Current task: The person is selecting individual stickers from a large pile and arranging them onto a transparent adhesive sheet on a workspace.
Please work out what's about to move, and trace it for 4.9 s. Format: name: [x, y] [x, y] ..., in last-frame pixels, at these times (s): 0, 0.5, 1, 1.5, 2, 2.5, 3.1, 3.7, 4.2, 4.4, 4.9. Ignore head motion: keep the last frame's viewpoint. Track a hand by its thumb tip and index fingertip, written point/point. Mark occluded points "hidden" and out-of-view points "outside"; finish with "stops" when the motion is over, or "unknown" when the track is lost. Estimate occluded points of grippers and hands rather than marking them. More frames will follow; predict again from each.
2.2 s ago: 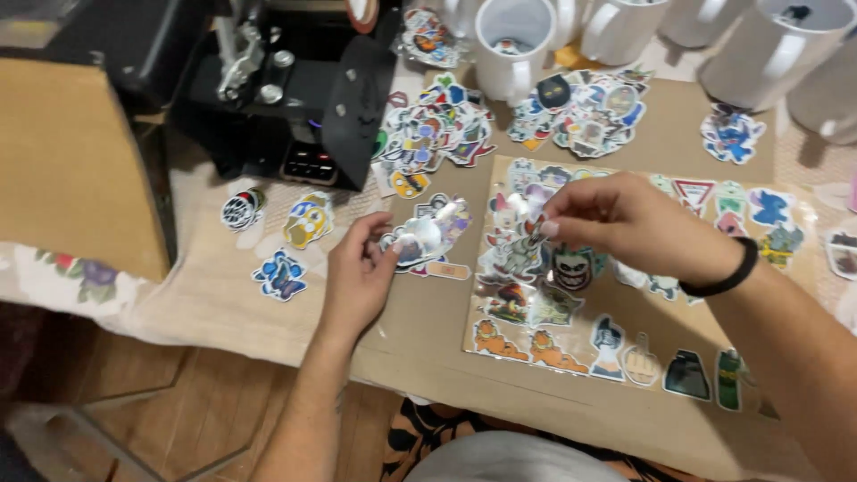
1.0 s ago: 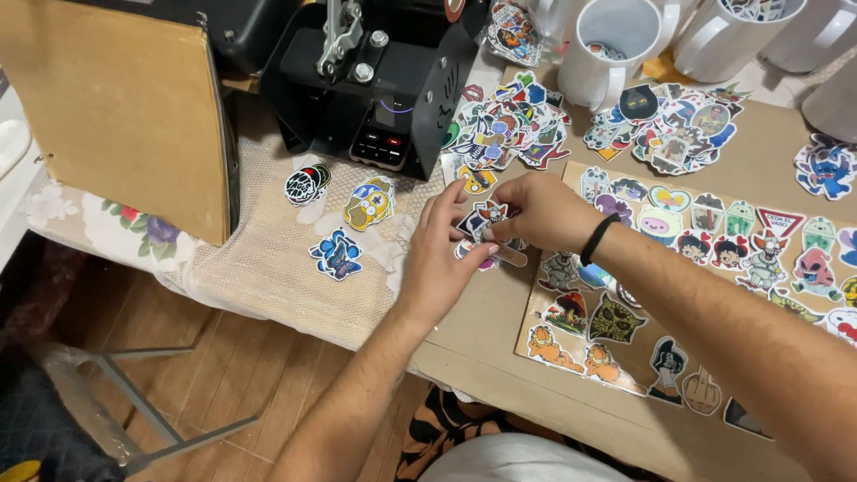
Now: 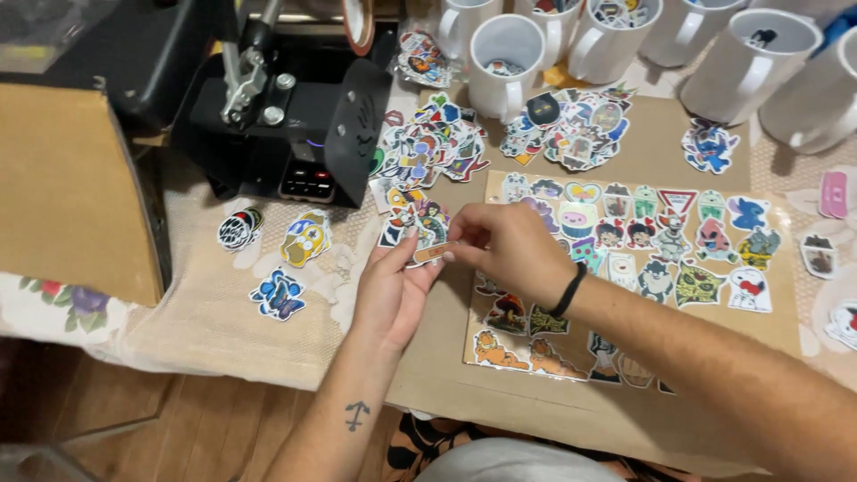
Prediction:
small stack of stickers: [412, 225] [429, 212] [431, 196] [464, 213] [451, 217] [416, 197] [394, 205] [379, 209] [385, 210] stops
clown sticker: [430, 225] [444, 219] [443, 206] [473, 219] [481, 225] [494, 193] [438, 325] stops
bandage sticker: [431, 252] [644, 238] outside [853, 205] [832, 188] stops
dark blue sticker: hidden hidden hidden hidden hidden hidden [485, 197] [483, 196] [605, 270] [616, 304] [608, 303]
round green sticker: hidden hidden hidden hidden hidden [433, 194] [405, 205] [389, 209] [395, 211] stops
left hand: [414, 229]/[420, 210] [428, 215]/[435, 188] [434, 207]/[442, 178] [460, 215]/[467, 203] [479, 223]/[473, 203] [415, 184]/[423, 176] [391, 186]/[405, 191] [387, 197]/[393, 203] [386, 210]/[406, 196] stops
right hand: [448, 254]/[453, 243] [660, 251]/[670, 258] outside [749, 157]/[757, 150] [485, 202]/[480, 185] [515, 177]/[505, 166] [446, 280]/[441, 257] [495, 197]/[494, 182] [605, 262]/[593, 247] [615, 299]/[613, 280] [606, 298]/[612, 284]

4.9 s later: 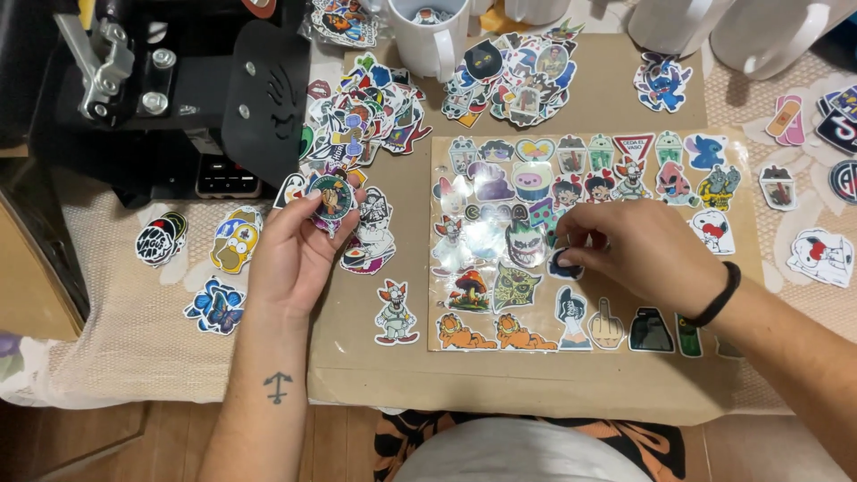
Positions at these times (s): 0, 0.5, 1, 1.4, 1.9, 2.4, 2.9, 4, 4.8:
small stack of stickers: [321, 198] [379, 216] [356, 218] [356, 217] [356, 212] [369, 222] [376, 220] [364, 216] [349, 208]
round green sticker: [332, 197] [394, 218] [383, 209] [378, 212] [414, 200] outside hidden hidden hidden
blue witch sticker: hidden hidden hidden hidden [377, 195] [383, 204] [393, 203] [708, 199] [550, 311]
purple cartoon group sticker: hidden hidden [368, 236] [368, 234] [363, 227] [374, 236] [385, 232] [384, 217] [370, 210]
left hand: [320, 198]/[339, 177] [389, 226]/[397, 197] [359, 199]/[377, 188] [360, 198]/[370, 184] [356, 186]/[348, 208] [361, 203]/[378, 206] [373, 208]/[385, 199] [381, 224]/[390, 208] [365, 218]/[374, 201]
right hand: [565, 258]/[570, 244] [438, 244]/[434, 219] [391, 221]/[364, 188] [390, 213]/[368, 198] [434, 194]/[423, 185] outside [497, 14]/[503, 24] [692, 212]/[682, 194] [559, 300]/[549, 280]

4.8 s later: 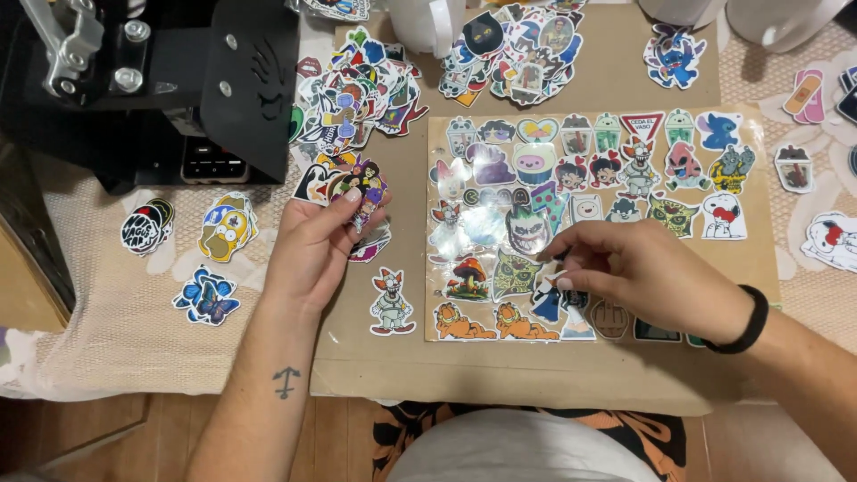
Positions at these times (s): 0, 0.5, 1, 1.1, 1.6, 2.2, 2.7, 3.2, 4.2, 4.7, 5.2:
small stack of stickers: [343, 187] [345, 193] [440, 188] [444, 182] [413, 174] [408, 178] [406, 177] [407, 179] [360, 148] [381, 153] [443, 177]
purple cartoon group sticker: [364, 190] [365, 193] [482, 189] [492, 182] [619, 257] [616, 261] [776, 228] [676, 273] [558, 331] outside outside
round 9¾ sticker: hidden hidden [446, 193] [454, 187] [427, 179] [425, 185] [421, 184] [423, 185] [376, 154] [395, 159] [459, 183]
left hand: [359, 198]/[368, 181] [363, 198]/[376, 188] [473, 206]/[472, 212] [473, 192]/[474, 205] [436, 182]/[447, 167] [433, 185]/[443, 171] [424, 187]/[434, 169] [424, 187]/[436, 171] [370, 159]/[390, 139] [391, 167]/[406, 159] [460, 187]/[474, 197]
right hand: [559, 282]/[549, 261] [550, 276]/[553, 251] [482, 212]/[496, 168] [494, 199]/[509, 149] [637, 259]/[618, 227] [633, 250]/[609, 240] [815, 214]/[798, 186] [698, 259]/[685, 244] [583, 302]/[574, 287] outside [698, 215]/[712, 194]

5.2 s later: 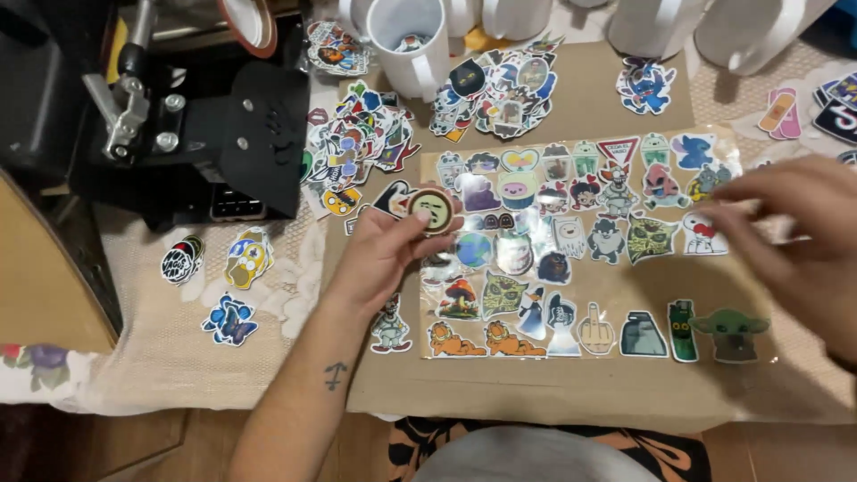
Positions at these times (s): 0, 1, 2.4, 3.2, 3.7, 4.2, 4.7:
small stack of stickers: [415, 206] [404, 194] [401, 197] [419, 209] [422, 210] [405, 207] [409, 206]
round 9¾ sticker: [430, 210] [635, 196] [606, 274] [594, 276] stops
orange flame sticker: hidden [429, 197] [424, 203] [454, 220] [468, 224] [619, 215] [644, 278]
left hand: [429, 215]/[446, 222] [403, 190]/[420, 212] [402, 194]/[422, 204] [426, 208]/[440, 211] [437, 216]/[448, 224] [422, 205]/[424, 219] [424, 202]/[433, 210]
right hand: [640, 232]/[654, 212] [633, 203]/[617, 181] [611, 269]/[615, 254] [574, 264]/[591, 238] [468, 235]/[465, 207] [621, 225]/[620, 213] [659, 280]/[660, 266]

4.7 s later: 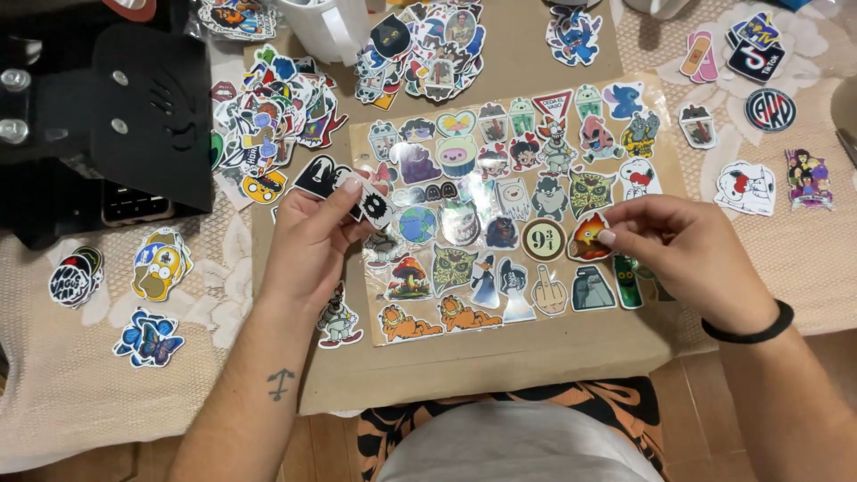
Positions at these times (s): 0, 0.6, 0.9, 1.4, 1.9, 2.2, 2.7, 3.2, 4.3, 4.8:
small stack of stickers: [340, 189] [358, 196] [360, 200] [347, 190] [343, 198] [340, 200] [338, 198] [339, 175] [291, 123] hidden
black soot sprite sticker with star: [374, 205] [395, 217] [402, 220] outside outside outside outside hidden outside [442, 169]
white mug of stickers: hidden hidden hidden outside outside outside outside outside outside [467, 168]
left hand: [357, 183]/[369, 191] [377, 195]/[389, 191] [397, 211]/[392, 201] [373, 192]/[384, 187] [360, 199]/[353, 180] [355, 207]/[343, 186] [352, 193]/[343, 182] [350, 175]/[338, 194] [395, 189]/[296, 95] [451, 227]/[380, 130]
right hand: [605, 237]/[605, 223] [565, 229]/[581, 215] [409, 236]/[412, 200] outside outside outside outside outside outside [532, 195]/[499, 193]

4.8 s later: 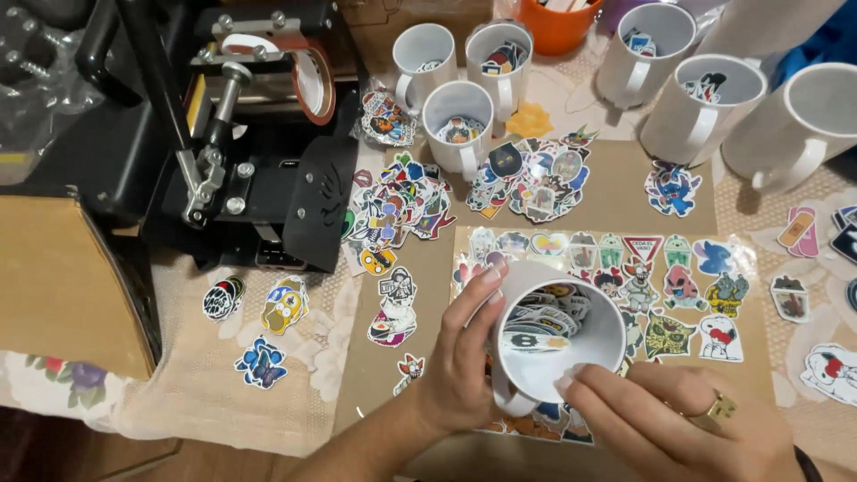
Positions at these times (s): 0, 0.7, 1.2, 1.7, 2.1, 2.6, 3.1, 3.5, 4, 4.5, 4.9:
white mug of stickers: [557, 337] [518, 331] [513, 320] [505, 317] [504, 313] [504, 296] [581, 153] [577, 84] [567, 68] stops
white mug with fewer stickers: [458, 125] [458, 125] [458, 125] [458, 125] [458, 125] [458, 125] [458, 125] [458, 125] [458, 125] [462, 149] [458, 141]
left hand: [537, 388]/[497, 302] [488, 359]/[470, 328] [500, 366]/[472, 314] [498, 369]/[461, 309] [498, 349]/[445, 294] [513, 343]/[449, 268] [478, 314]/[463, 269] [462, 307]/[483, 298] [466, 306]/[482, 292] stops
right hand: [610, 382]/[582, 377] [553, 390]/[535, 351] [511, 357]/[528, 352] [521, 337]/[515, 331] [529, 347]/[519, 339] [545, 363]/[507, 340] [609, 179]/[594, 160] [593, 94]/[581, 94] [567, 89]/[565, 97] [502, 191]/[465, 168] [518, 111]/[498, 84]

